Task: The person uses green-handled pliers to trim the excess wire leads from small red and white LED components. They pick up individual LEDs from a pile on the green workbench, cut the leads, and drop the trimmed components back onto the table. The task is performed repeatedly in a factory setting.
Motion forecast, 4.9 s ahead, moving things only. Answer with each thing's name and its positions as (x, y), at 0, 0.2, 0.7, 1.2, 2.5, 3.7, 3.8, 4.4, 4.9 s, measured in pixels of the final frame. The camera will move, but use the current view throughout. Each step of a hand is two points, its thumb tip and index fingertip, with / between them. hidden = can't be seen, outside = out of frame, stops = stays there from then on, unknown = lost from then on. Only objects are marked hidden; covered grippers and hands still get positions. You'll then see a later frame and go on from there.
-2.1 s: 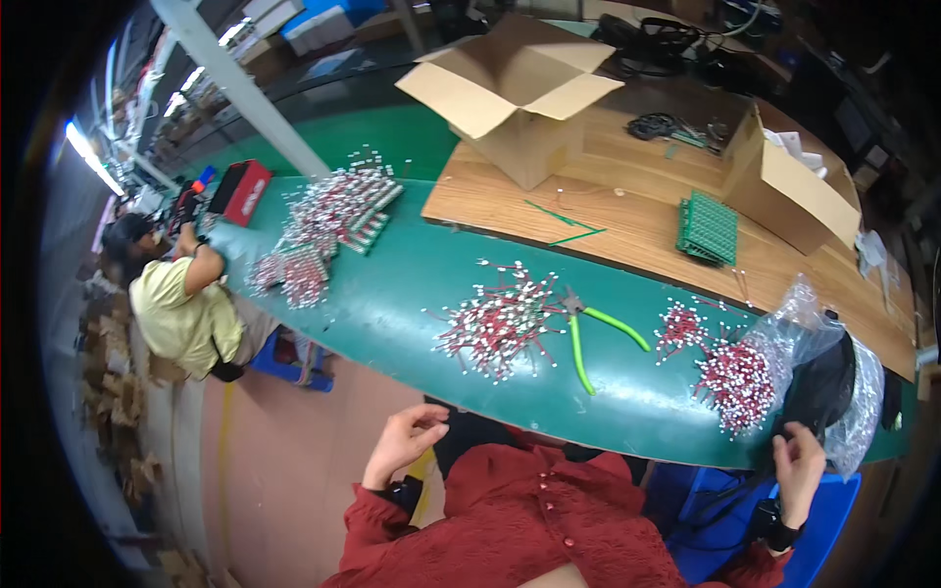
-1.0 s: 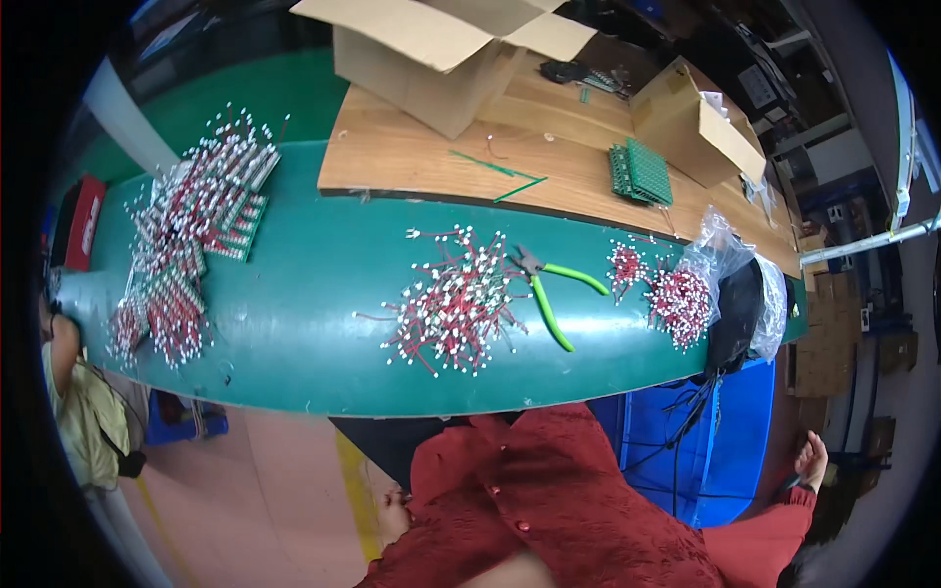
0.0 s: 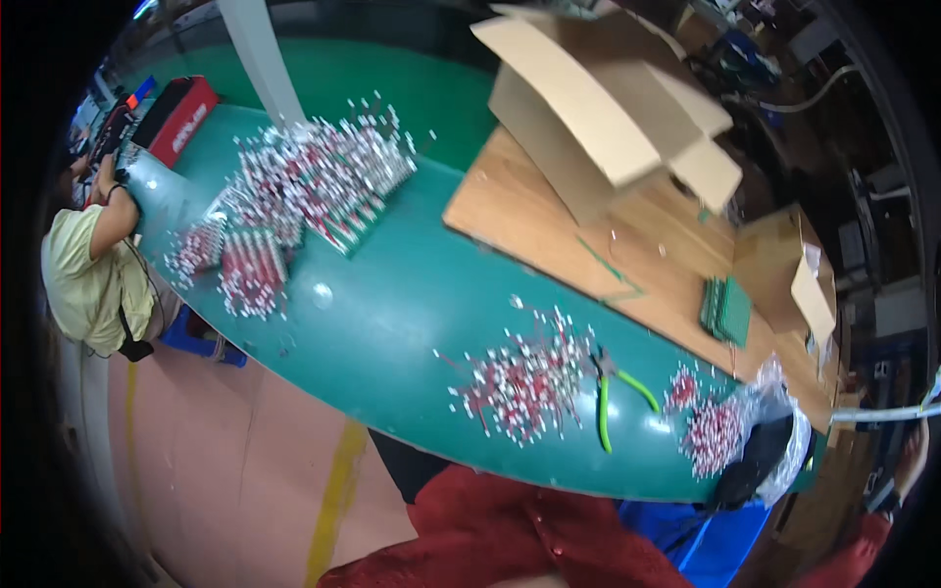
green-handled cutting pliers: (613, 385) (613, 385) (613, 385) (618, 385) (714, 399) (694, 408) (693, 400) (653, 401) (640, 381)
green circuit panel with red wires: (196, 247) (196, 247) (196, 247) (196, 247) (196, 247) hidden hidden (179, 241) (567, 414)
left hand: (422, 513)/(423, 510) (413, 513)/(413, 510) (476, 482)/(466, 443) (474, 406)/(513, 392) (580, 318)/(588, 309) (227, 225)/(189, 212) (229, 228)/(204, 220) (167, 258)/(162, 254) (564, 434)/(567, 429)
right hand: (911, 411)/(913, 393) (790, 417)/(791, 399) (595, 429)/(625, 383) (614, 427)/(621, 394) (727, 444)/(688, 400) (714, 429)/(690, 383) (706, 421)/(681, 375) (687, 442)/(637, 364) (684, 407)/(630, 359)

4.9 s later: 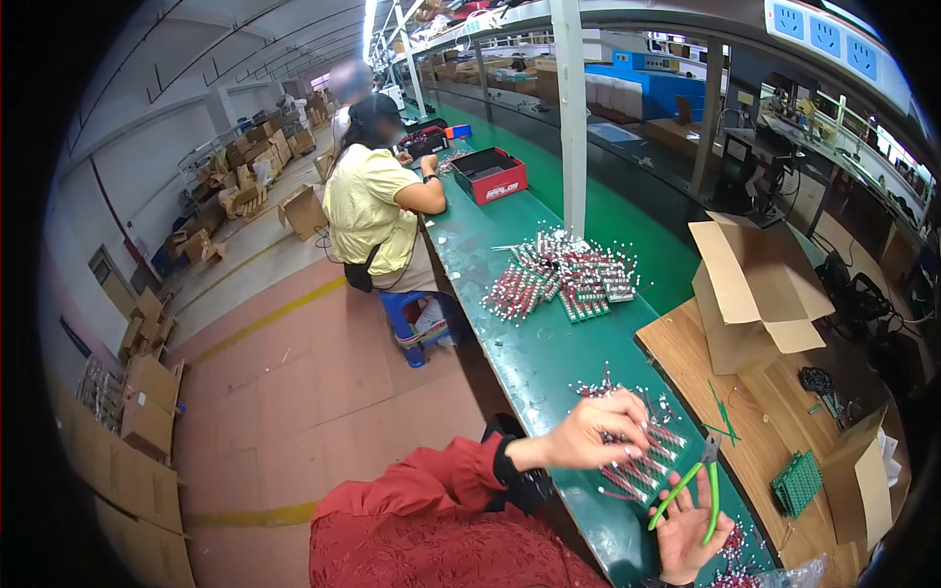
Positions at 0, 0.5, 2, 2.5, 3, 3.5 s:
green-handled cutting pliers: (701, 475) (702, 484) (706, 503) (697, 498) (682, 498) (685, 496)
green circuit panel with red wires: (644, 460) (662, 479) (666, 489) (668, 502) (655, 504) (653, 489)
left hand: (637, 451)/(642, 444) (661, 479)/(664, 472) (645, 523)/(674, 434) (655, 523)/(689, 478) (654, 515)/(675, 492) (649, 495)/(669, 446)
right hand: (721, 519)/(704, 469) (699, 515)/(706, 475) (670, 520)/(701, 485) (663, 512)/(685, 486) (646, 514)/(674, 485) (655, 512)/(676, 481)

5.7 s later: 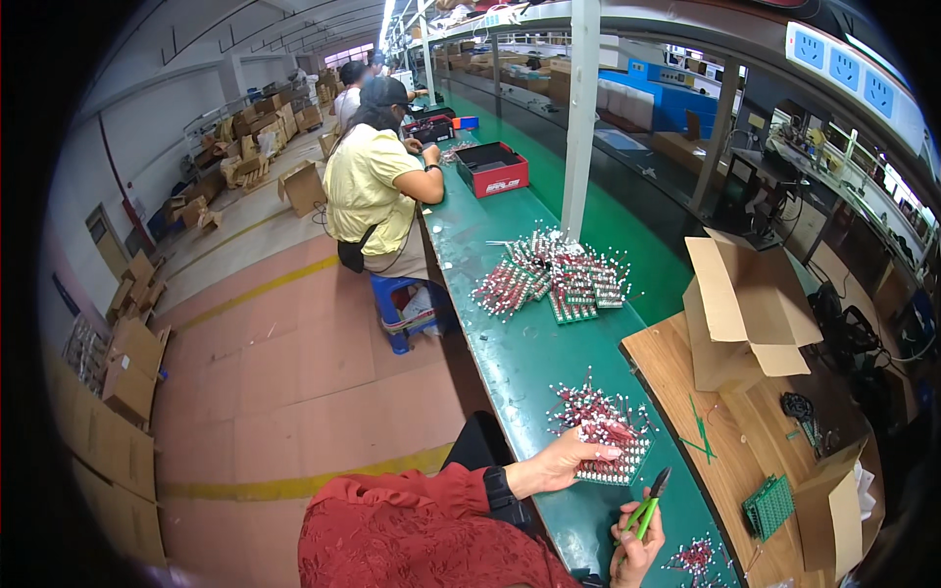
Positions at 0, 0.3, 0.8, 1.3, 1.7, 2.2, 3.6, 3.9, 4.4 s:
green-handled cutting pliers: (647, 506) (649, 505) (643, 506) (642, 506) (641, 505) (624, 500) (624, 503) (626, 503) (680, 496)
right hand: (620, 533)/(642, 495) (619, 528)/(643, 495) (615, 525)/(642, 494) (615, 525)/(643, 494) (613, 525)/(645, 494) (603, 526)/(633, 487) (602, 525)/(629, 489) (608, 532)/(617, 493) (654, 517)/(688, 487)

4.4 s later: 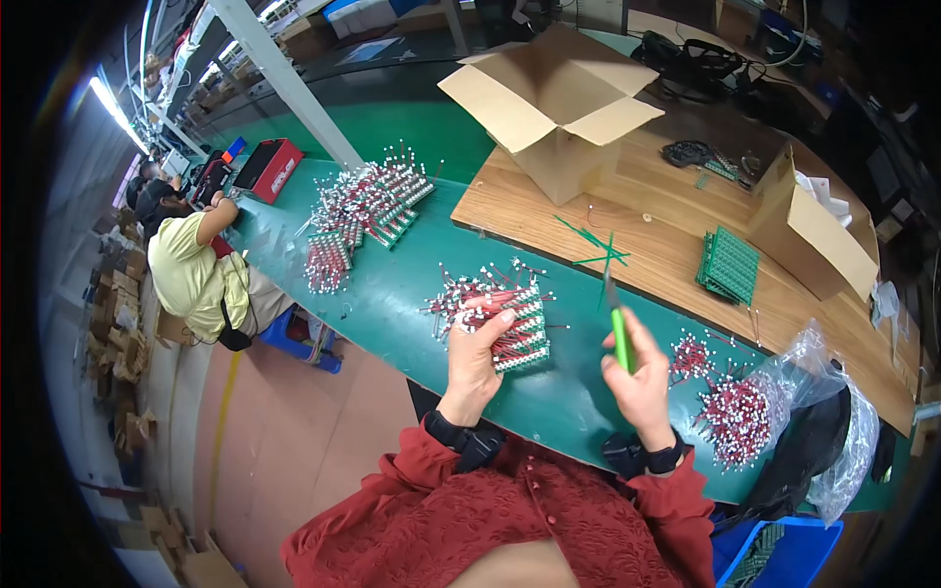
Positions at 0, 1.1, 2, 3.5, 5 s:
green-handled cutting pliers: (619, 322) (627, 300) (595, 341) (583, 368) (573, 383)
green circuit panel with red wires: (513, 328) (580, 316) (564, 382) (534, 323) (529, 331)
left hand: (510, 315)/(494, 302) (552, 406)/(458, 333) (549, 425)/(552, 346) (544, 320)/(541, 318) (533, 313)/(529, 322)
right hand: (608, 360)/(620, 307) (624, 331)/(606, 292) (606, 361)/(579, 331) (574, 410)/(585, 349) (573, 421)/(553, 372)

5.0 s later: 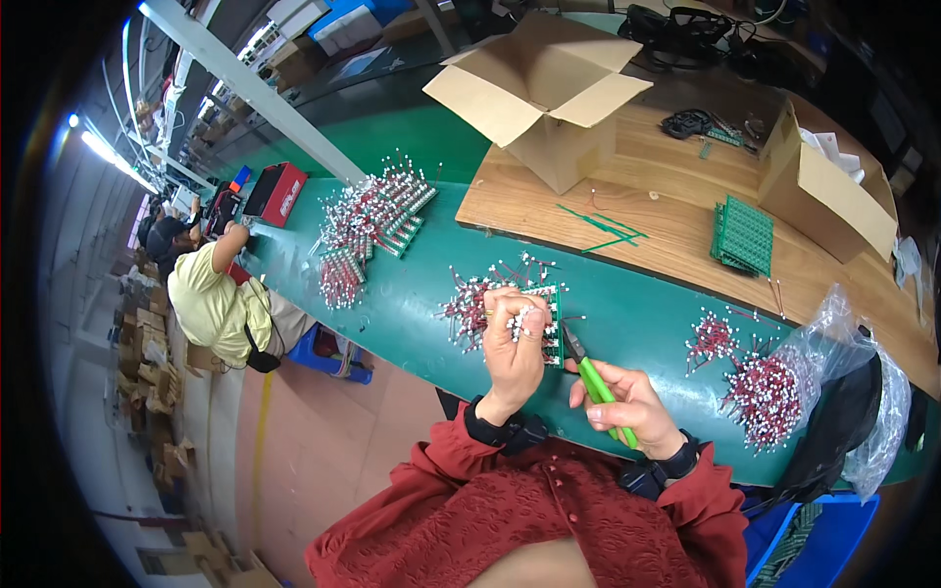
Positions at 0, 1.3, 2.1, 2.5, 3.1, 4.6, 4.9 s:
green-handled cutting pliers: (590, 375) (662, 256) (634, 329) (631, 331) (625, 329) (641, 314) (638, 313)
green circuit panel with red wires: (540, 326) (536, 351) (542, 269) stops
green circuit panel with red wires: (341, 278) (341, 278) (341, 278) (343, 273) (332, 262) (589, 327) (582, 329)
left hand: (540, 308)/(537, 317) (551, 345)/(539, 344) (434, 242)/(396, 207) (378, 252)/(324, 242) (337, 247)/(307, 243) (584, 396)/(526, 276) (581, 398)/(514, 265)
right hand: (592, 414)/(569, 365) (658, 296)/(677, 240) (619, 362)/(628, 300) (616, 362)/(625, 301) (611, 360)/(621, 301) (620, 345)/(619, 295) (616, 346)/(617, 295)

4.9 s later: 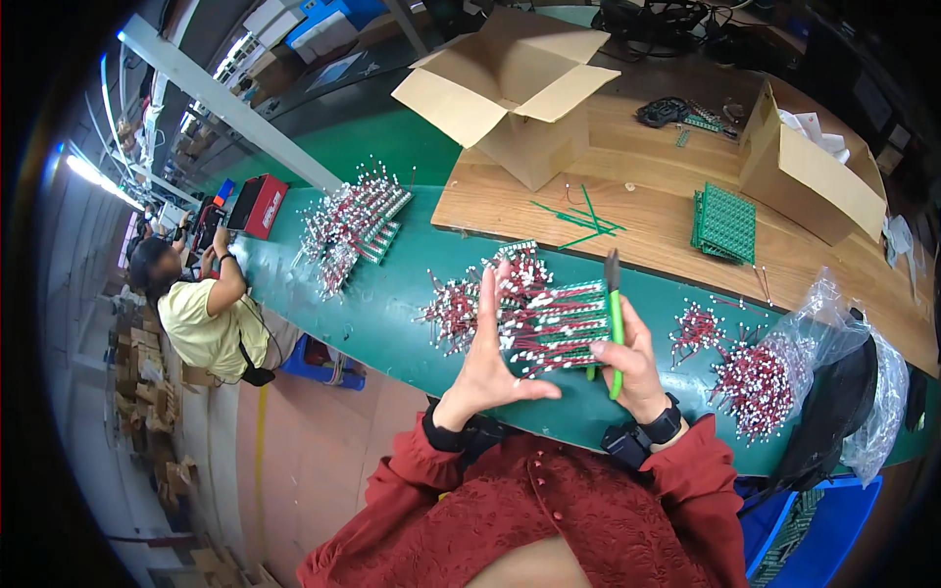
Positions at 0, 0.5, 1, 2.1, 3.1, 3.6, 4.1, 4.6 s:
green-handled cutting pliers: (615, 309) (589, 323) (571, 346) (571, 347) (569, 351) (571, 358) (570, 369) (563, 349)
green circuit panel with red wires: (560, 328) (541, 344) (506, 316) (501, 320) (495, 318) (493, 319) (492, 325) (490, 316)
left hand: (561, 398)/(484, 269) (535, 343)/(533, 334) (494, 312)/(489, 306) (446, 289)/(412, 252) (490, 309)/(473, 292) (487, 306)/(470, 292) (485, 308)/(471, 291) (478, 308)/(467, 298)
right hand: (594, 344)/(593, 291) (577, 364)/(570, 302) (569, 387)/(566, 323) (568, 387)/(565, 328) (570, 394)/(564, 332) (566, 398)/(560, 338) (568, 410)/(552, 353) (566, 383)/(567, 326)

